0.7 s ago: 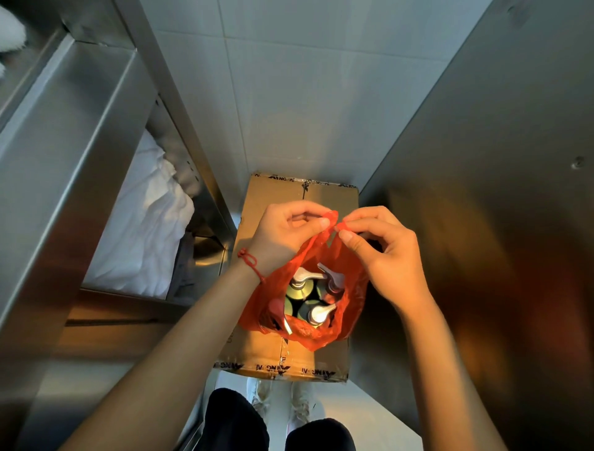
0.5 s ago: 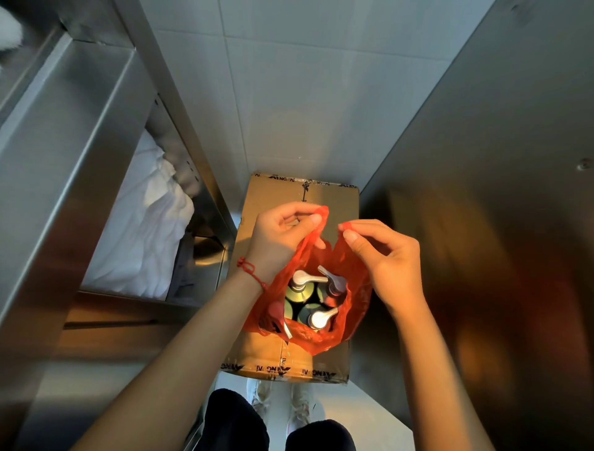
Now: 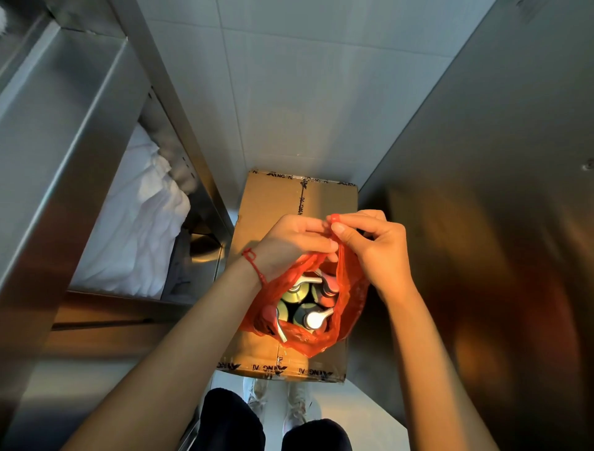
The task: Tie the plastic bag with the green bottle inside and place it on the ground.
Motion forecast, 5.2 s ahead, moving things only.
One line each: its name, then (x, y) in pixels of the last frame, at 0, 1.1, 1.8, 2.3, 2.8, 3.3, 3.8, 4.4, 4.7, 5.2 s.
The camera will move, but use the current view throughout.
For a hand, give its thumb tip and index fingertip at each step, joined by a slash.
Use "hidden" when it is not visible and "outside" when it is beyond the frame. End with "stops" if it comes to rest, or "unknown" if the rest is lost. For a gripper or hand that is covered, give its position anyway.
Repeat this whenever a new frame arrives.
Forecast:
red plastic bag of pump bottles: (307, 298) (298, 287) (293, 293) (296, 297) (300, 296) (301, 291) (299, 295) (295, 292) (296, 293) (289, 321)
left hand: (338, 248)/(346, 244) (301, 221)/(305, 227) (301, 222)/(306, 226) (300, 224)/(304, 231) (305, 223)/(311, 228) (279, 240)/(287, 244) (258, 254)/(261, 256) (311, 231)/(315, 230) (309, 228)/(311, 221) (312, 231)/(317, 221)
right hand: (330, 225)/(331, 213) (325, 243)/(326, 240) (293, 249)/(298, 243) (295, 244)/(309, 268) (305, 232)/(306, 251) (350, 240)/(342, 240) (362, 257)/(357, 254) (314, 224)/(309, 225) (309, 245)/(307, 227) (295, 264)/(290, 264)

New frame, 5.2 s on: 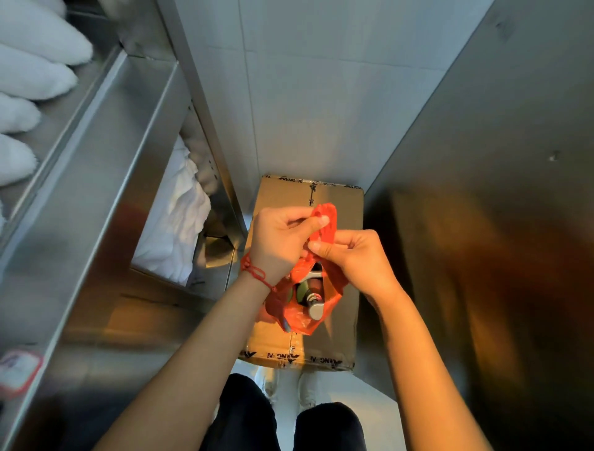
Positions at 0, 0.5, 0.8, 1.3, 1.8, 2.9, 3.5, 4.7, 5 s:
red plastic bag of pump bottles: (305, 291) (329, 404) outside outside outside hidden hidden hidden outside
left hand: (324, 216)/(329, 207) (271, 323)/(266, 299) outside/(226, 434) outside unknown
right hand: (310, 243)/(305, 243) (327, 321)/(323, 334) (330, 426)/(328, 445) outside outside unknown

